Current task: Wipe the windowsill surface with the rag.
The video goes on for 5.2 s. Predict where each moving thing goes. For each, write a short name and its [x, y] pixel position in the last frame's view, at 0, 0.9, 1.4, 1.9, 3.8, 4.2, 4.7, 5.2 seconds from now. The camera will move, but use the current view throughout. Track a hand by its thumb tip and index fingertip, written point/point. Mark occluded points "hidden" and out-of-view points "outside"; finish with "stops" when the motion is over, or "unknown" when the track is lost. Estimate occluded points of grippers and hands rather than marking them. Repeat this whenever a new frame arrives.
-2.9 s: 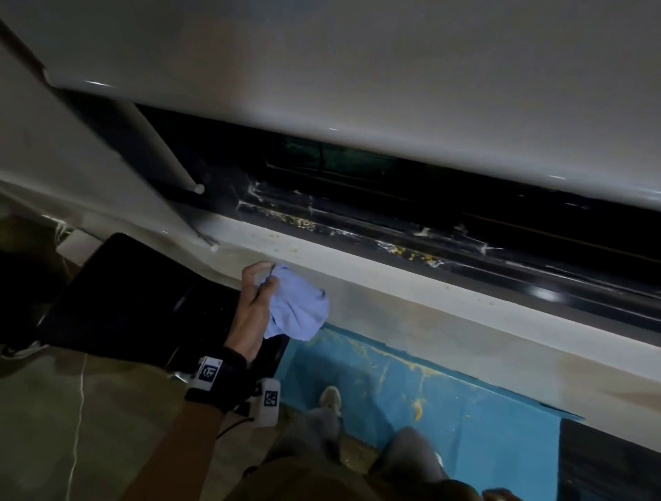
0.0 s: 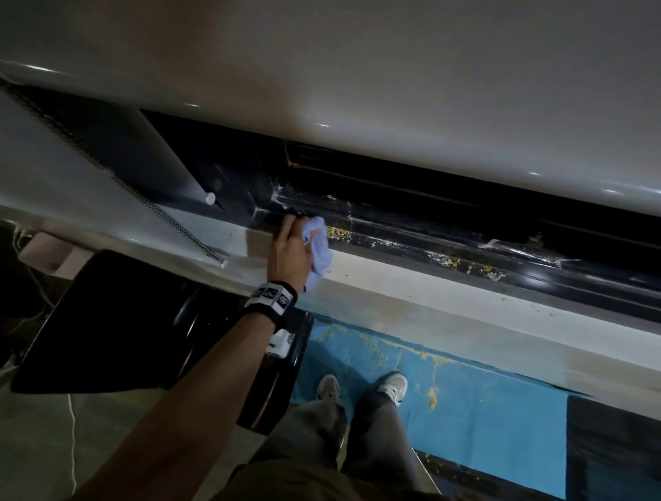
light purple rag: hidden hidden hidden hidden [454, 301] [514, 353] [551, 303] [491, 276]

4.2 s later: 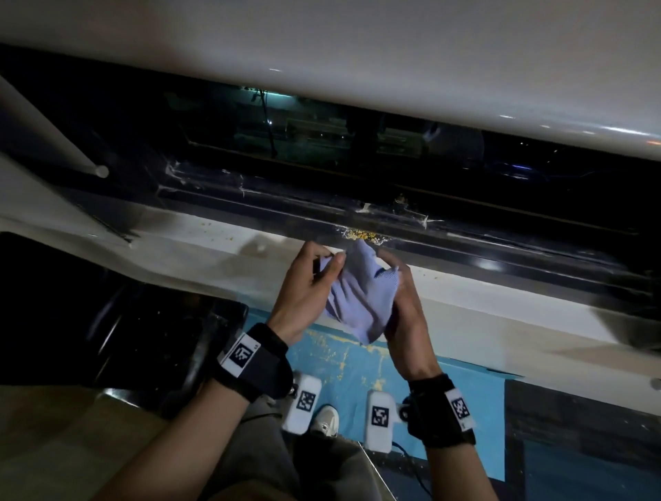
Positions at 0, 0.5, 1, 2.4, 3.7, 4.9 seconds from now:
light purple rag: [362, 291] [403, 251] [371, 239] [362, 237] [348, 237] [337, 305]
left hand: [341, 257]/[335, 264] [304, 269]/[302, 263] [293, 270]/[279, 241] [280, 280]/[278, 240] [281, 280]/[279, 240] [335, 267]/[327, 287]
right hand: [389, 273]/[380, 258] [394, 256]/[415, 246] [369, 249]/[361, 229] [347, 246]/[341, 234] [348, 253]/[337, 241] [356, 300]/[356, 292]

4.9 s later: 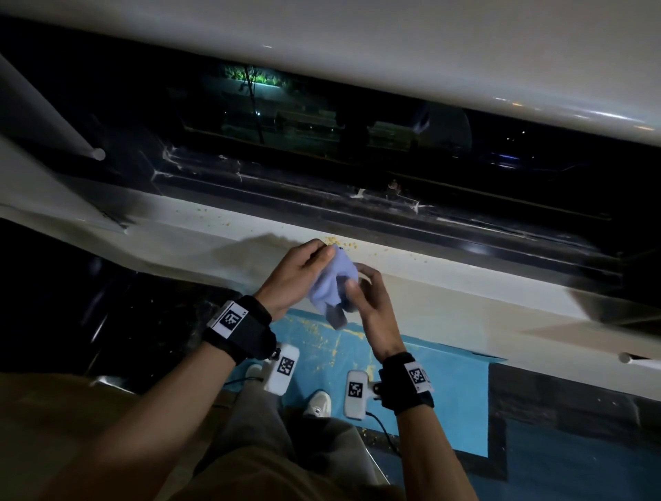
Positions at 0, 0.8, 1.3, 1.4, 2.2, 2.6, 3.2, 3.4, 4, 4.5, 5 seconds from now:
light purple rag: [334, 284] [308, 210] [310, 218] [316, 225] [333, 219] [276, 239] [168, 206] [157, 182] [157, 175] [177, 182] [205, 189]
left hand: [332, 248]/[325, 268] [287, 245]/[290, 209] [285, 247]/[290, 210] [285, 249]/[290, 213] [287, 248]/[291, 210] [259, 223]/[258, 209] [164, 199]/[154, 184] [153, 186]/[154, 180] [150, 179]/[151, 172] [179, 190]/[176, 179] [201, 197]/[207, 185]
right hand: [352, 280]/[351, 273] [321, 231]/[317, 217] [321, 238]/[316, 218] [326, 242]/[321, 221] [342, 227]/[334, 217] [285, 223]/[291, 213] [228, 194]/[226, 184] [258, 184]/[261, 173] [251, 193]/[263, 175] [254, 194]/[270, 163] [361, 182]/[372, 176]

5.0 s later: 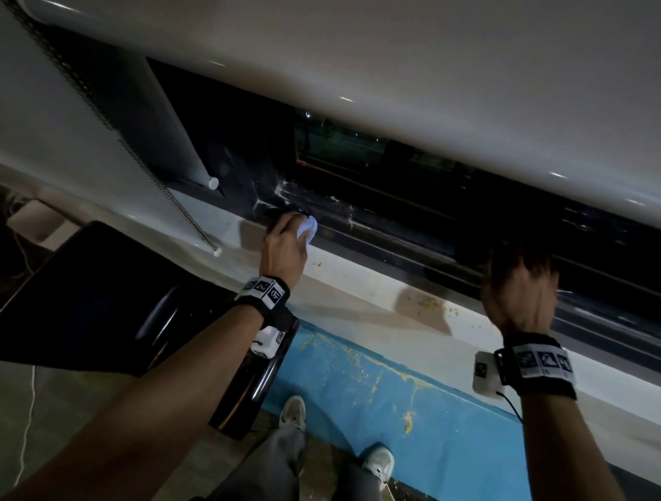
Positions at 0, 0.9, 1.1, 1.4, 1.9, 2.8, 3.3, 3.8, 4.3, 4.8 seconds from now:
light purple rag: [308, 228] [421, 277] [413, 269] [459, 290] [520, 338] outside outside outside outside [574, 333]
left hand: [302, 237]/[310, 225] [417, 283]/[423, 269] [410, 276]/[415, 266] [456, 294]/[462, 284] [527, 330]/[530, 313] [626, 358]/[643, 325] [600, 352]/[638, 324] [597, 354]/[640, 325] [599, 340]/[626, 314] [512, 276]/[505, 247]
right hand: [495, 255]/[504, 247] [527, 268]/[528, 247] [533, 270]/[531, 254] [535, 271]/[533, 255] [598, 326]/[596, 301] outside outside outside outside [579, 341]/[575, 327]

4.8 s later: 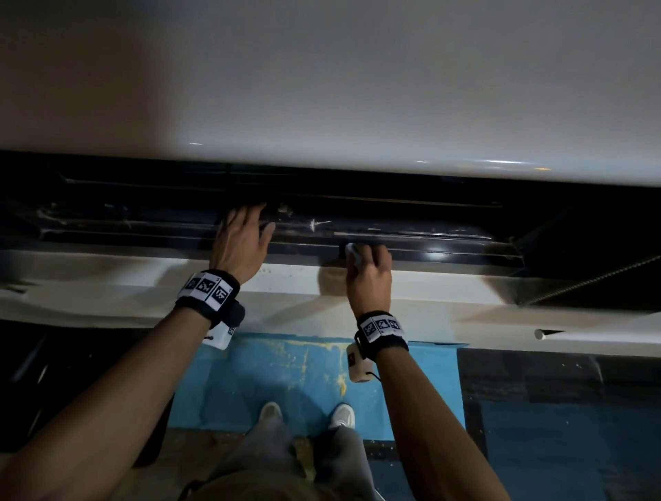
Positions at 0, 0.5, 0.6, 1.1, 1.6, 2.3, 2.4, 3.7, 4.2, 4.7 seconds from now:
light purple rag: [353, 254] [323, 251] [321, 251] [306, 253] [247, 246] [319, 315] [342, 323] hidden hidden [434, 288]
left hand: [269, 224]/[261, 202] [256, 230]/[261, 203] [256, 232]/[260, 203] [222, 237]/[224, 203] [215, 251]/[226, 210] [314, 306]/[315, 288] [341, 317]/[338, 296] unknown
right hand: [357, 259]/[354, 249] [322, 252]/[322, 248] [321, 250]/[322, 249] [303, 248]/[306, 248] [252, 252]/[246, 245] [341, 292]/[339, 299] [368, 305]/[366, 308] unknown

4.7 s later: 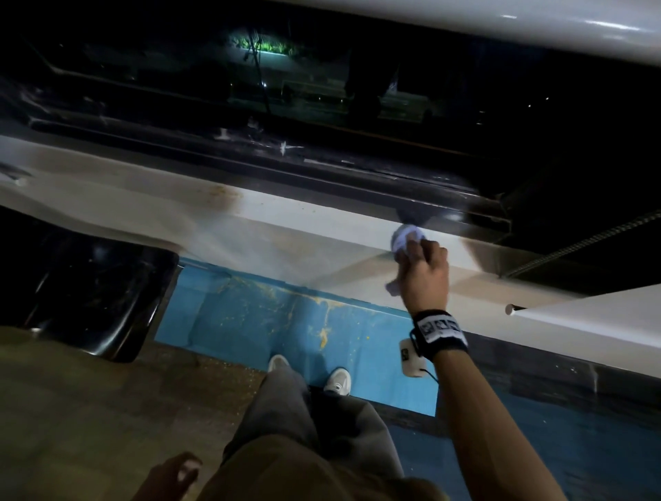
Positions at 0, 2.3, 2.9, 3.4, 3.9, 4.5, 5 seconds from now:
light purple rag: [406, 241] hidden hidden hidden [120, 187] [18, 187] [16, 174]

